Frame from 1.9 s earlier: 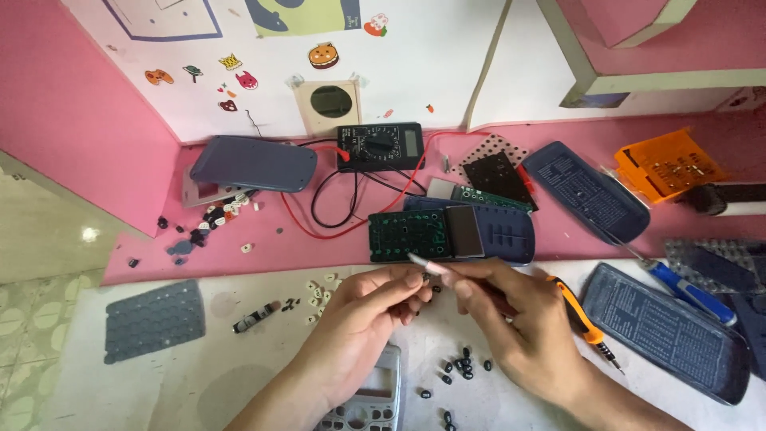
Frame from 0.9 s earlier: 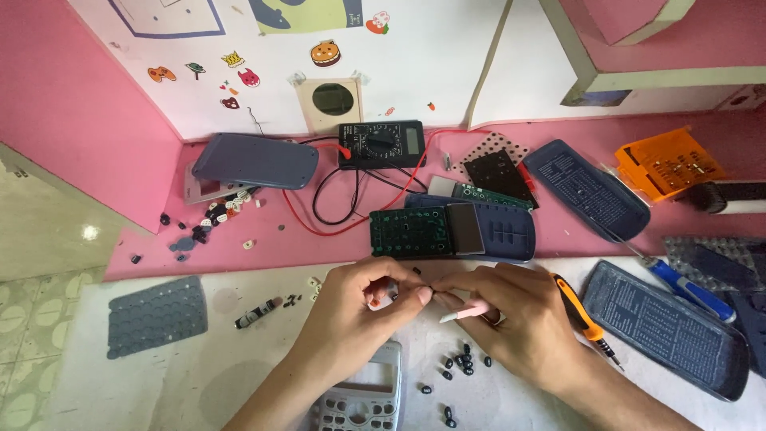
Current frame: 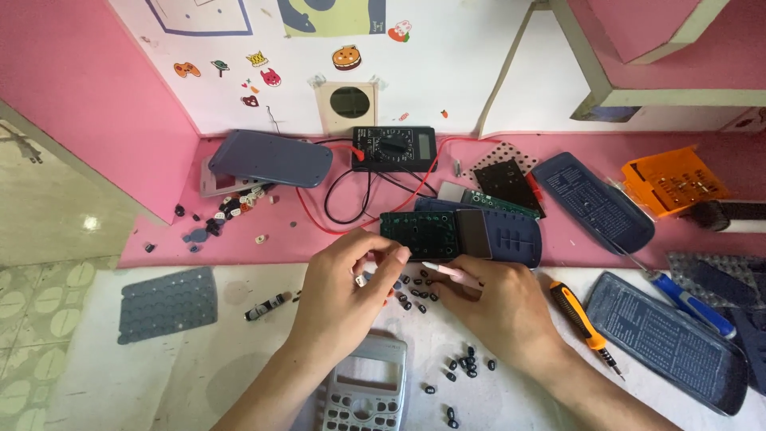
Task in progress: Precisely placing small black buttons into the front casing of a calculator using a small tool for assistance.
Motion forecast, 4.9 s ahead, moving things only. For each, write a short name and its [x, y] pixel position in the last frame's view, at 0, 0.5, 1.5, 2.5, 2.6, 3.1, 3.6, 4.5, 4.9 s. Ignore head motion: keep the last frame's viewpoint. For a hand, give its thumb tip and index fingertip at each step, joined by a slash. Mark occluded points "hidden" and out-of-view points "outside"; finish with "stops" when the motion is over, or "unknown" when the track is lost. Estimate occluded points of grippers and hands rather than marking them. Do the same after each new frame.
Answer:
pink craft knife: [462, 278] [478, 286] [515, 286] [467, 279] [466, 284] [463, 280] [470, 282] [471, 285] [468, 288]
small black button: [470, 351] [470, 351] [449, 292] [440, 271] stops
left hand: [403, 254]/[404, 262] [403, 260]/[404, 259] [448, 301]/[453, 280] [435, 280]/[439, 269] [432, 280]/[436, 272] [434, 280]/[427, 244] [433, 280]/[403, 246] stops
right hand: [438, 287]/[443, 281] [449, 300]/[456, 311] [460, 294]/[454, 293] [464, 292]/[454, 273] [461, 294]/[452, 278] [463, 291]/[442, 268] [465, 290]/[450, 264] [466, 290]/[450, 268] [468, 304]/[467, 280]

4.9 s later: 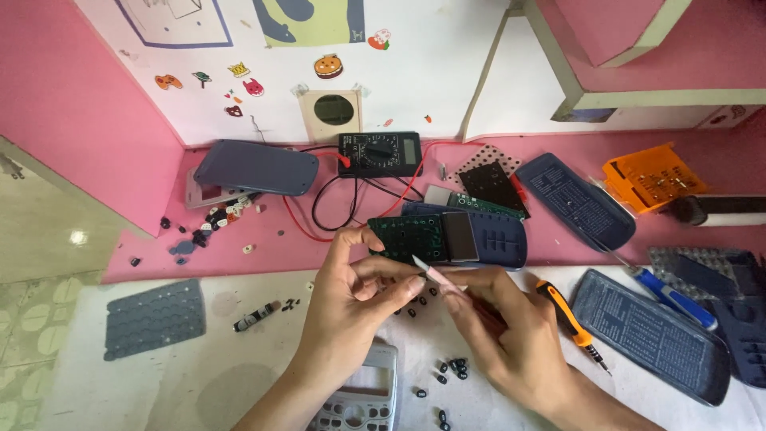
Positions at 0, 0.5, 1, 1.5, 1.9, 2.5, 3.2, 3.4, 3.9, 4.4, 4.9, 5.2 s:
pink craft knife: [452, 290] [449, 289] [452, 277] [450, 283] [455, 288] [457, 287] [468, 276] [469, 274] [467, 284] [458, 291] stops
left hand: [417, 283]/[386, 252] [416, 280]/[386, 253] [417, 279]/[388, 255] [417, 282]/[390, 260] [422, 284]/[392, 260] [420, 284]/[391, 260] [419, 284]/[424, 265] [419, 280]/[430, 267] [424, 285]/[422, 276] [426, 289]/[400, 270] [425, 293]/[397, 271] [429, 296]/[401, 273]
right hand: [452, 305]/[451, 281] [453, 303]/[448, 281] [449, 286]/[452, 280] [449, 290]/[440, 275] [451, 295]/[434, 273] [459, 290]/[439, 269] [465, 286]/[460, 262] [467, 285]/[462, 260] [463, 294]/[456, 268] [452, 296]/[442, 278] [456, 297]/[446, 274] [456, 298]/[450, 275]

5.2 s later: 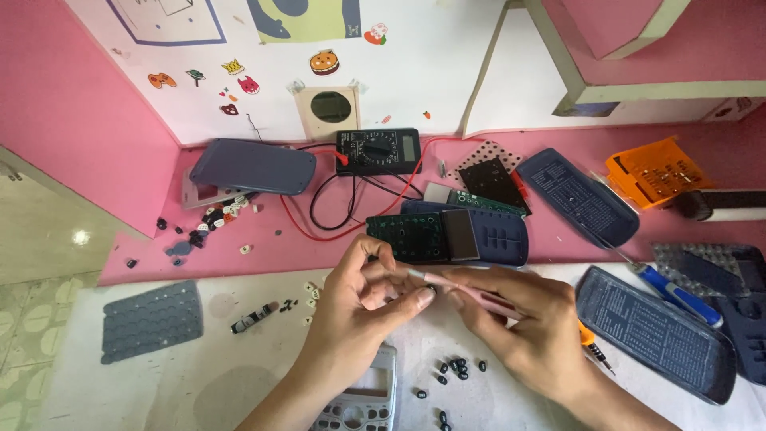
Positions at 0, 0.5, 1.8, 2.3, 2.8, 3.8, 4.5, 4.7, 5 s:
pink craft knife: [462, 291] [462, 295] [462, 275] [445, 282] stops
small black button: [431, 289] [430, 291] [415, 267] [423, 275] stops
left hand: [427, 296]/[398, 273] [428, 298]/[400, 273] [410, 278]/[417, 254] [418, 281]/[402, 249] [421, 283]/[403, 247] [422, 289]/[406, 245] [421, 283]/[403, 246] [421, 283]/[402, 250] [421, 282]/[402, 254]

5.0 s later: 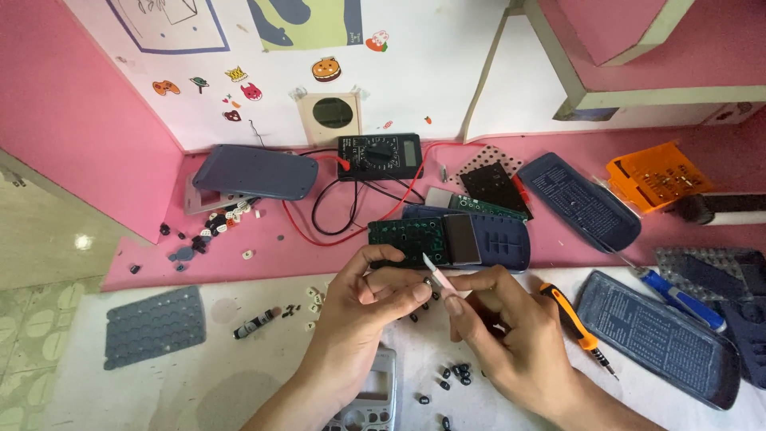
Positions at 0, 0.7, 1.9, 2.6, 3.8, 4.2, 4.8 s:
pink craft knife: [450, 289] [451, 287] [454, 291] [465, 284] [444, 299] [445, 298] [444, 292]
left hand: [425, 289]/[406, 261] [423, 288]/[404, 263] [432, 295]/[436, 267] [419, 281]/[426, 268] [428, 293]/[435, 281] [428, 293]/[433, 279] [424, 294]/[428, 276]
right hand: [455, 303]/[451, 292] [450, 302]/[452, 289] [454, 307]/[453, 287] [463, 299]/[463, 278] [445, 316]/[444, 290] [445, 310]/[445, 289] [444, 309]/[444, 290]

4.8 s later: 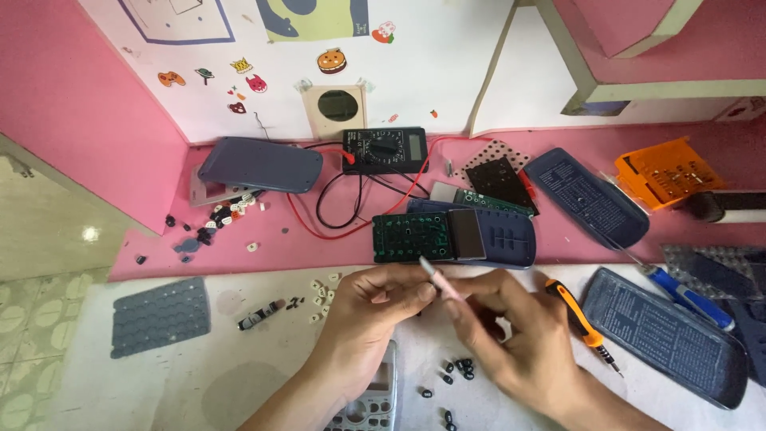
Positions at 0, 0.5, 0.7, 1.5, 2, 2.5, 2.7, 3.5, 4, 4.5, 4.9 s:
pink craft knife: [451, 291] [452, 290] [452, 292] [455, 295] [453, 293] [457, 290] [457, 290] [455, 291] [512, 300] [523, 319] [484, 297]
small black button: [434, 286] [434, 283] [433, 282] [433, 285] [429, 283] [437, 286] [436, 284] [434, 285] [446, 306] [454, 322] [444, 316]
left hand: [431, 293]/[435, 274] [429, 286]/[438, 275] [431, 285]/[443, 284] [430, 284]/[437, 285] [428, 286]/[434, 277] [433, 289]/[440, 277] [432, 289]/[441, 276] [429, 287]/[435, 276] [437, 295]/[455, 290] [448, 309]/[456, 328] [401, 281]/[404, 274]

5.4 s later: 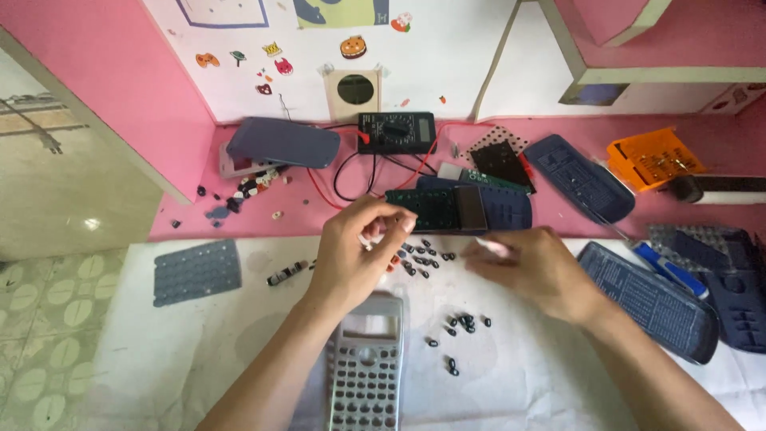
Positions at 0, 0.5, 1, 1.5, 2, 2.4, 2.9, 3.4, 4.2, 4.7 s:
pink craft knife: [498, 249] [514, 317] [502, 305] [516, 286] [510, 237] [527, 231] [528, 235] [509, 227] [484, 220] [483, 224]
small black button: [487, 321] [483, 312] [478, 304] [473, 273] [466, 237] [465, 229] [468, 225] [457, 220] [456, 215] [459, 225]
left hand: [411, 223]/[412, 222] [417, 222]/[421, 221] [415, 231]/[410, 228] [427, 260]/[429, 247] [459, 247]/[469, 226] [457, 235]/[460, 223] [464, 234]/[467, 220] [453, 225]/[447, 222] [449, 218]/[458, 207] [452, 222]/[460, 225]
right hand: [469, 267]/[462, 258] [489, 328]/[480, 307] [478, 308]/[485, 303] [490, 289]/[492, 281] [464, 238]/[466, 247] [475, 229]/[474, 228] [475, 229]/[475, 225] [479, 243]/[492, 214] [487, 233]/[480, 204] [480, 234]/[477, 214]

